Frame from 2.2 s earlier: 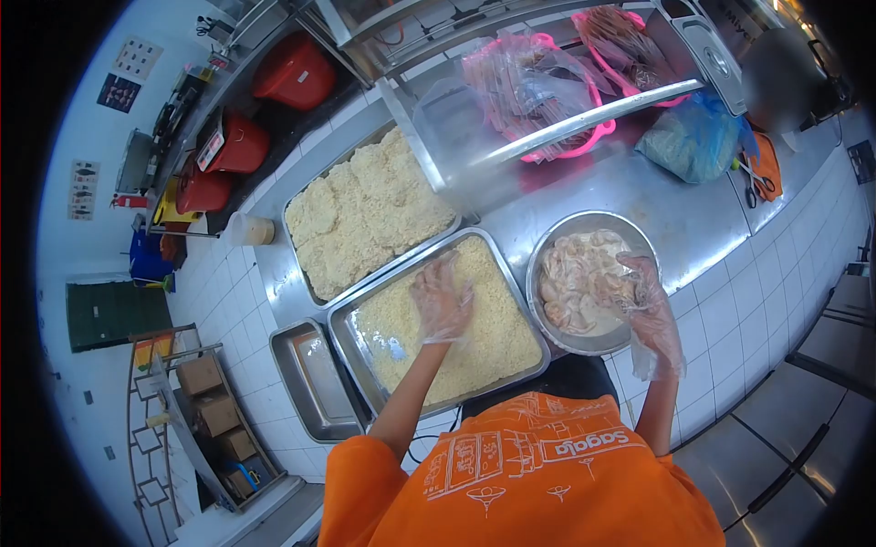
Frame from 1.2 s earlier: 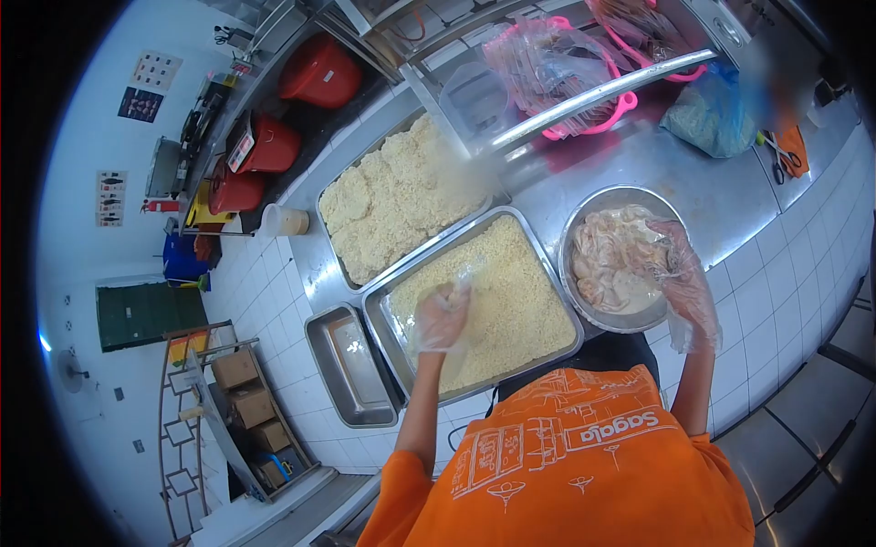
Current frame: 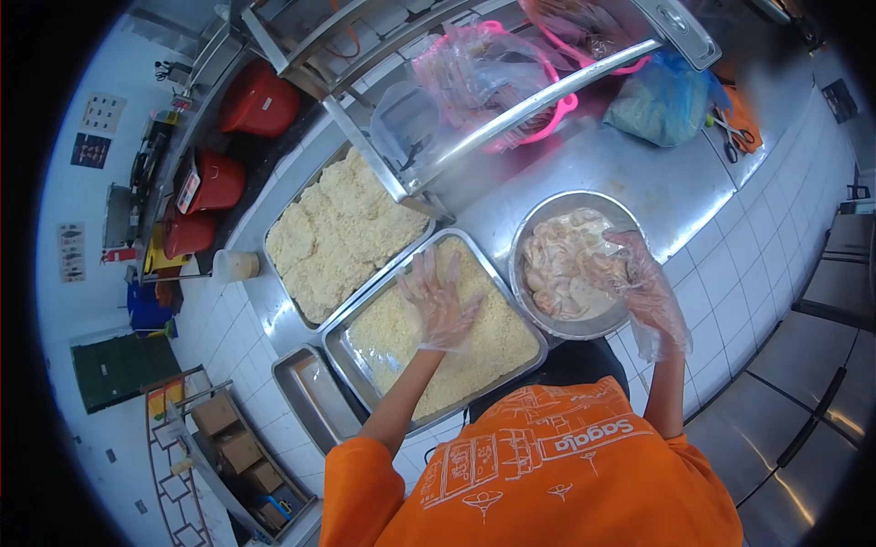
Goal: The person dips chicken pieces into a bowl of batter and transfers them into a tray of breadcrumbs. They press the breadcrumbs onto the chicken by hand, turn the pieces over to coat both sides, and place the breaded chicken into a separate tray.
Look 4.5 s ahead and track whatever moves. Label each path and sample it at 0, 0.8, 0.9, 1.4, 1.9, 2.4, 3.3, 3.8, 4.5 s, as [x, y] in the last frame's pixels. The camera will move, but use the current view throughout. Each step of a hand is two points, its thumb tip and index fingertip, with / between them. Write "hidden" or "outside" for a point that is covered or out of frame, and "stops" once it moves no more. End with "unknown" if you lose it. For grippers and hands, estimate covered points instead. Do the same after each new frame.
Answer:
chicken piece: hidden hidden hidden hidden [429, 314] [451, 304] [424, 335] [378, 346] [325, 215]
left hand: [483, 293]/[456, 254] [483, 288]/[464, 249] [480, 284]/[461, 248] [423, 306]/[407, 305] [464, 302]/[424, 294] [468, 300]/[438, 297] [437, 358]/[415, 334] [382, 345]/[372, 331] [312, 206]/[300, 223]
right hand: [606, 281]/[610, 241] [563, 282]/[567, 241] [566, 276]/[571, 234] [572, 285]/[575, 242] [575, 289]/[577, 246] [574, 286]/[576, 243] [583, 287]/[588, 252] [592, 288]/[590, 252] [607, 285]/[606, 243]

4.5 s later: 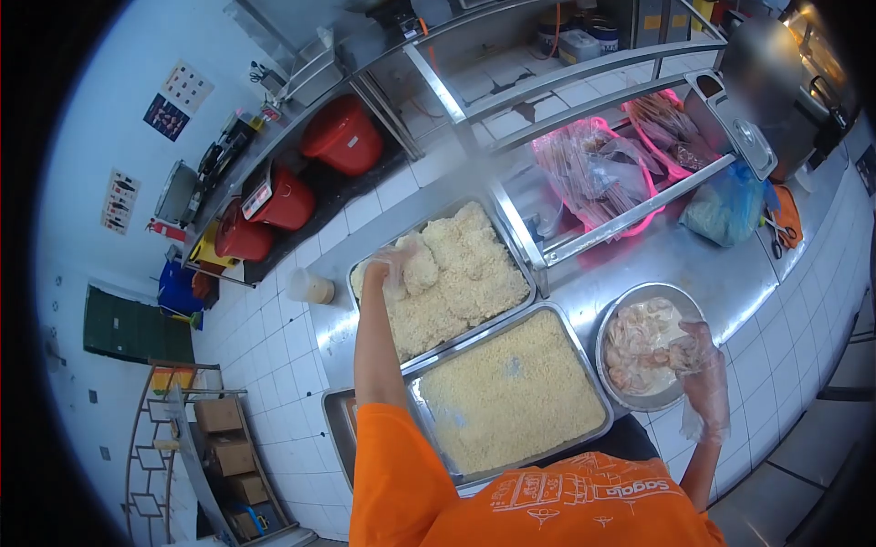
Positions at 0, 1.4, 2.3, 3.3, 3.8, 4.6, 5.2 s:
chicken piece: [662, 358] [526, 401] [528, 378] [528, 378] hidden hidden hidden
left hand: [410, 254]/[390, 266] [481, 394]/[465, 364] [527, 405]/[500, 385] [526, 415]/[499, 398] [578, 361]/[570, 322] [573, 352]/[547, 309] [537, 349]/[507, 322]
right hand: [680, 360]/[686, 325] [544, 380]/[533, 356] [673, 351]/[683, 313] [676, 348]/[687, 313] [679, 347]/[691, 317] [641, 353]/[633, 319] [675, 353]/[677, 323]

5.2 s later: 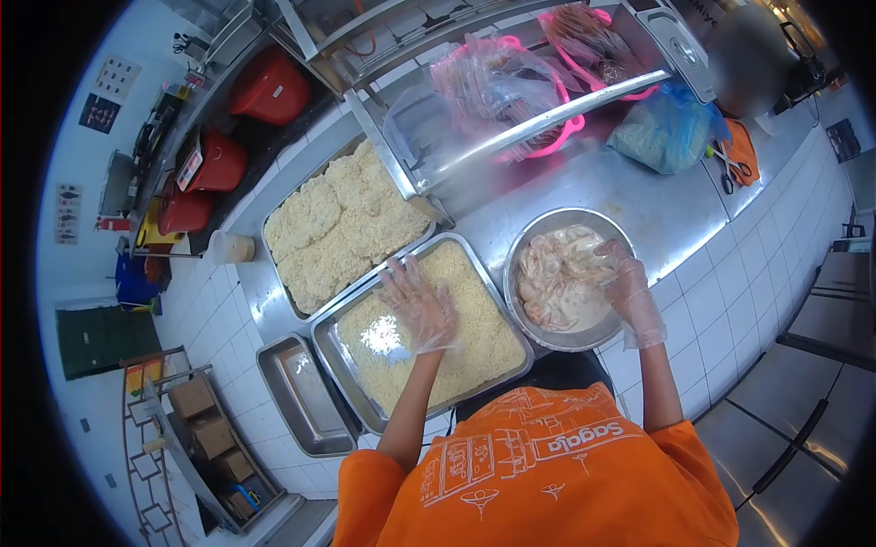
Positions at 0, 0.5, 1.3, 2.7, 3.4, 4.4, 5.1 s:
chicken piece: hidden hidden [449, 294] [403, 331] hidden hidden hidden
left hand: [443, 284]/[407, 258] [464, 267]/[438, 228] [461, 287]/[441, 282] [420, 334]/[404, 315] [456, 307]/[443, 260] [466, 301]/[444, 260] [406, 308]/[376, 294]

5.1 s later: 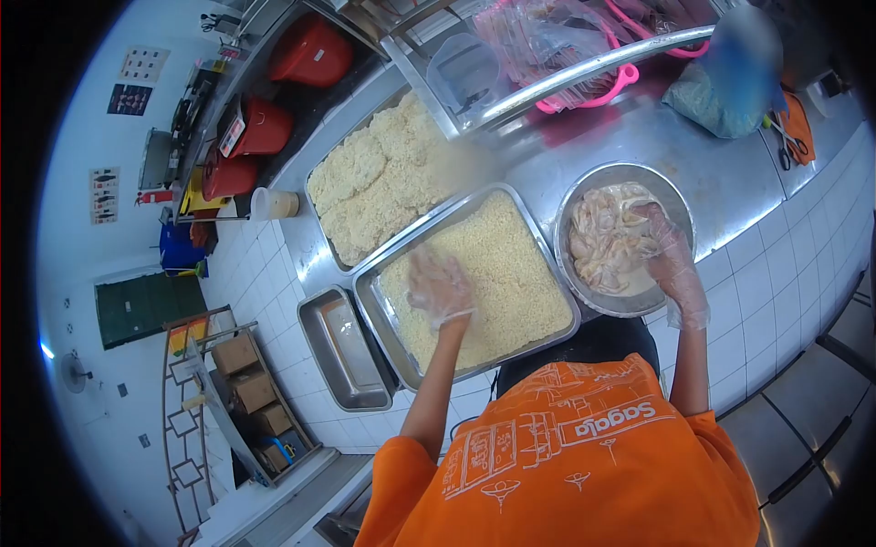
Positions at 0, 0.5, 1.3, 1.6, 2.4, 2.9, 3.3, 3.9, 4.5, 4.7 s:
chicken piece: hidden hidden [465, 273] [465, 273] [457, 265] [466, 268] [430, 289] [362, 179] [373, 134] [393, 119]
left hand: [451, 261]/[421, 246] [459, 264]/[430, 246] [451, 251]/[424, 238] [414, 260]/[411, 246] [457, 247]/[438, 232] [473, 290]/[456, 260] [432, 302]/[426, 276] [366, 180]/[369, 172] [371, 117]/[355, 138] [392, 113]/[366, 114]
right hand: [649, 253]/[643, 215] [643, 253]/[640, 210] [642, 250]/[638, 209] [644, 250]/[643, 209] [645, 255]/[653, 218] [651, 262]/[653, 218] [628, 272]/[634, 226] [644, 273]/[654, 244] [652, 272]/[661, 238] [652, 269]/[660, 236]

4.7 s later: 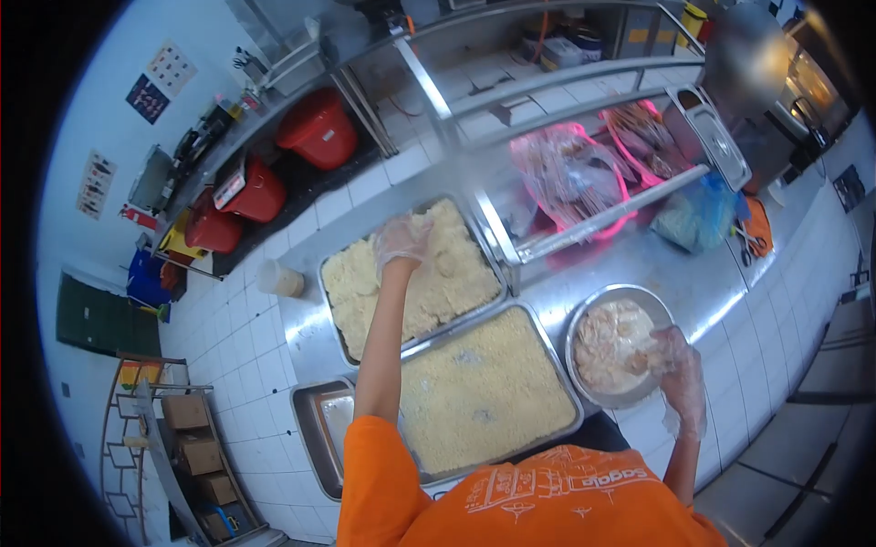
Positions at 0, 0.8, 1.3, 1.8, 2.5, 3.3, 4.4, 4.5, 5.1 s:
chicken piece: [419, 226] [407, 243] stops
chicken piece: [641, 361] [524, 422] [492, 395] [499, 382] [499, 382] [499, 382] hidden hidden hidden
left hand: [430, 222]/[400, 216] [429, 406]/[409, 378] [484, 432]/[446, 373] [476, 408]/[463, 378] [491, 373]/[486, 345] [504, 388]/[486, 370] [524, 347]/[498, 314] [487, 345]/[453, 328] [499, 343]/[469, 323]
right hand: [651, 365]/[658, 339] [515, 435]/[499, 407] [497, 368]/[490, 349] [614, 352]/[623, 313] [639, 349]/[653, 316] [648, 346]/[660, 315] [637, 337]/[630, 304] [635, 338]/[625, 304] [616, 341]/[612, 316]

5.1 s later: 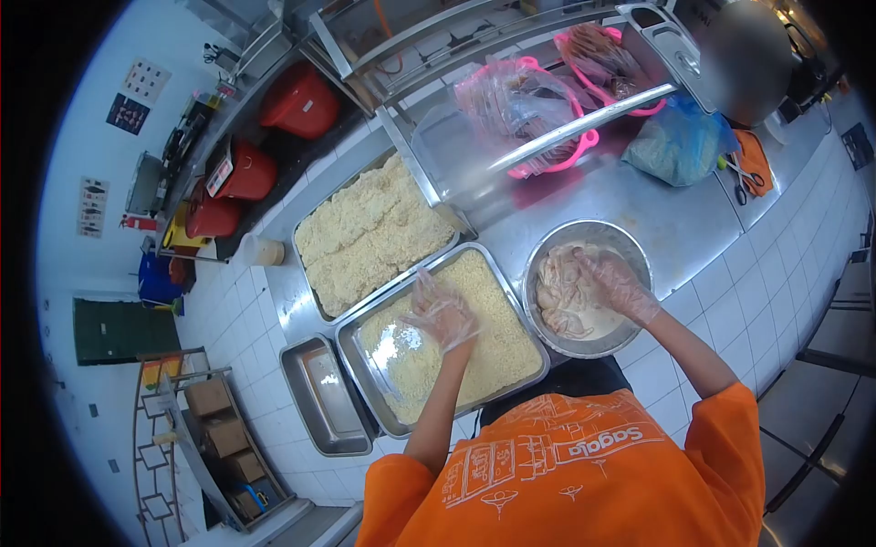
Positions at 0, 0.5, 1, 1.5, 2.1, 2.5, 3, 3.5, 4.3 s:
chicken piece: hidden [467, 305] [441, 310] [449, 326] [449, 326] hidden hidden hidden hidden
left hand: [455, 289]/[423, 270] [479, 299]/[457, 297] [458, 308]/[436, 295] [441, 360]/[415, 337] [433, 329]/[429, 316] [483, 296]/[474, 259] [481, 312]/[468, 269] [499, 321]/[476, 277] [480, 295]/[476, 264]
right hand: [579, 283]/[575, 255] [598, 308]/[598, 261] [597, 316]/[600, 268] [593, 310]/[597, 265] [595, 310]/[602, 263] [598, 303]/[602, 263] [596, 294]/[604, 255] [600, 299]/[609, 259] [593, 303]/[603, 261]

